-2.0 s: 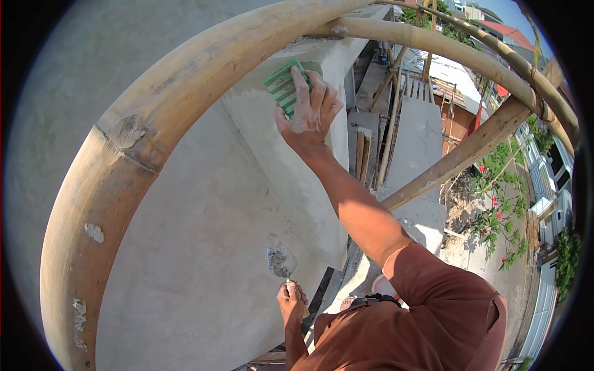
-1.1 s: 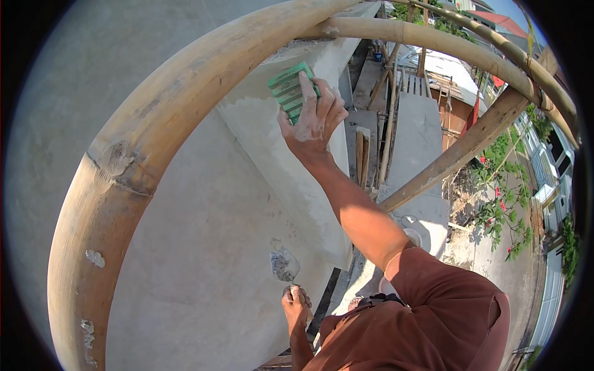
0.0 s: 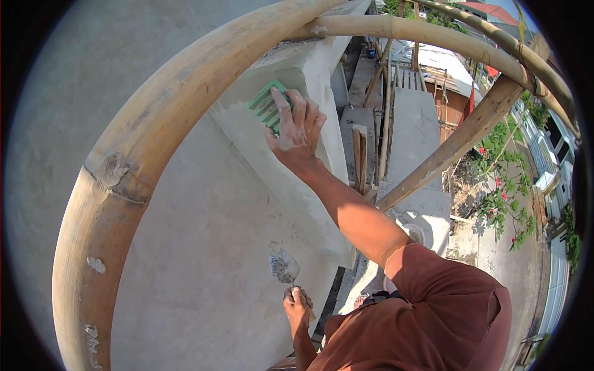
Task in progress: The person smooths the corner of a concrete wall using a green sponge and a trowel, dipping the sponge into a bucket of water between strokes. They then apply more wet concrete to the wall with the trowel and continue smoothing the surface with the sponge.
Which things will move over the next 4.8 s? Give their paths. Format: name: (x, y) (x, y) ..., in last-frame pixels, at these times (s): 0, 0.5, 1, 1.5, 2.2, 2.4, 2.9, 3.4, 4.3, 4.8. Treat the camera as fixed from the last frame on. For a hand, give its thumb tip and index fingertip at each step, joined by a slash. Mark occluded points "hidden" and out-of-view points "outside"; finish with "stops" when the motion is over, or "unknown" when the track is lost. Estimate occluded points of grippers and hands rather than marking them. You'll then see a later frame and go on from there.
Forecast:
green ridged sponge: (272, 106) (273, 102) (276, 124) (324, 85) (318, 83) (318, 83) (319, 83) (319, 76) (329, 82) (326, 86)
right hand: (275, 126)/(281, 89) (275, 125)/(282, 89) (278, 143)/(286, 101) (323, 103)/(335, 62) (314, 91)/(325, 58) (313, 91)/(323, 60) (311, 93)/(322, 62) (325, 101)/(327, 58) (335, 99)/(330, 63) (334, 103)/(325, 67)

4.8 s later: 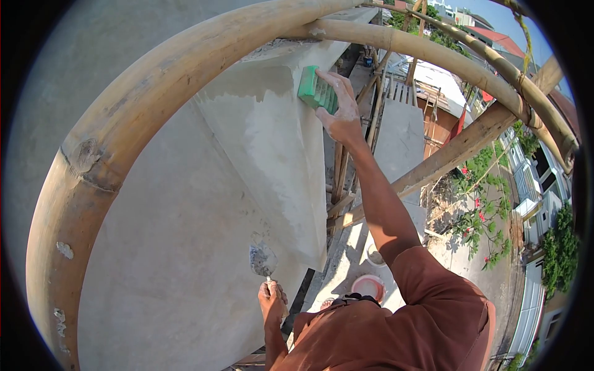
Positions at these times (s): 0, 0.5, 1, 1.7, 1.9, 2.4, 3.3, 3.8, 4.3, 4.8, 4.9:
green ridged sponge: (317, 91) (307, 87) (341, 159) (334, 212) (330, 197) (313, 90) (319, 91) (319, 89) (314, 83) (316, 76) (322, 84)
metal trowel with wooden handle: (263, 261) (264, 262) (279, 226) (299, 219) (272, 219) (249, 247) (250, 248) stops
left hand: (273, 282)/(276, 285) (275, 282)/(278, 284) (291, 263)/(293, 261) (311, 258)/(307, 255) (286, 258)/(289, 255) (267, 274)/(270, 275) stops
right hand: (323, 109)/(320, 72) (311, 110)/(314, 68) (352, 170)/(347, 129) (342, 228)/(331, 197) (340, 218)/(330, 177) (316, 116)/(323, 75) (323, 112)/(323, 76) (323, 110)/(325, 74) (320, 105)/(323, 68) (317, 98)/(324, 63) (323, 102)/(329, 70)

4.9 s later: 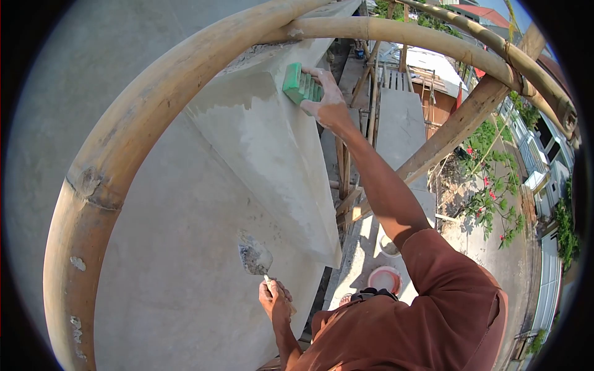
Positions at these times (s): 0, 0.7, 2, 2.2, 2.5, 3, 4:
green ridged sponge: (301, 84) (298, 78) (265, 58) (272, 53) (282, 48) (259, 59) (264, 57)
right hand: (305, 102)/(306, 70) (300, 91)/(304, 60) (271, 63)/(266, 44) (278, 56)/(272, 35) (285, 57)/(281, 36) (262, 65)/(262, 48) (272, 62)/(266, 45)

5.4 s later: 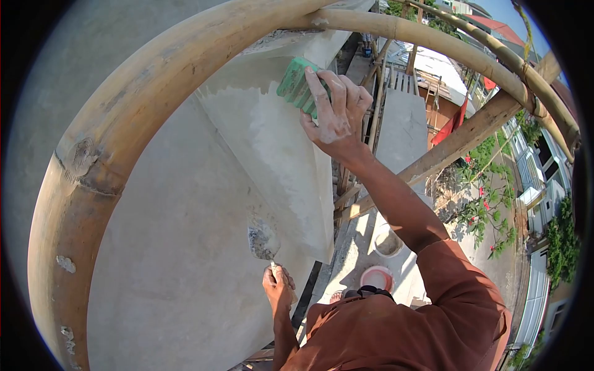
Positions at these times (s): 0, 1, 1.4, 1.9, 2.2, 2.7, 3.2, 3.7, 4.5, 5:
green ridged sponge: (299, 85) (290, 74) (290, 72) (289, 84) (285, 71) (285, 77) (286, 96) (280, 105) (281, 105) (325, 60)
right hand: (312, 112)/(312, 71) (306, 105)/(300, 59) (303, 105)/(300, 59) (303, 112)/(299, 68) (297, 102)/(300, 56) (296, 106)/(303, 61) (299, 122)/(300, 83) (295, 129)/(289, 90) (297, 127)/(294, 95) (321, 78)/(339, 47)

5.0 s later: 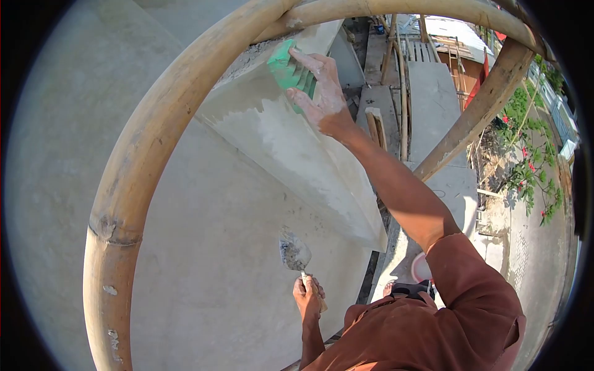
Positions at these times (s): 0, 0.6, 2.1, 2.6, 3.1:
green ridged sponge: (290, 72) (280, 74) (309, 96) (300, 79) (272, 75)
right hand: (294, 91)/(297, 53) (281, 92)/(277, 59) (308, 114)/(304, 84) (300, 93)/(299, 64) (274, 94)/(270, 60)

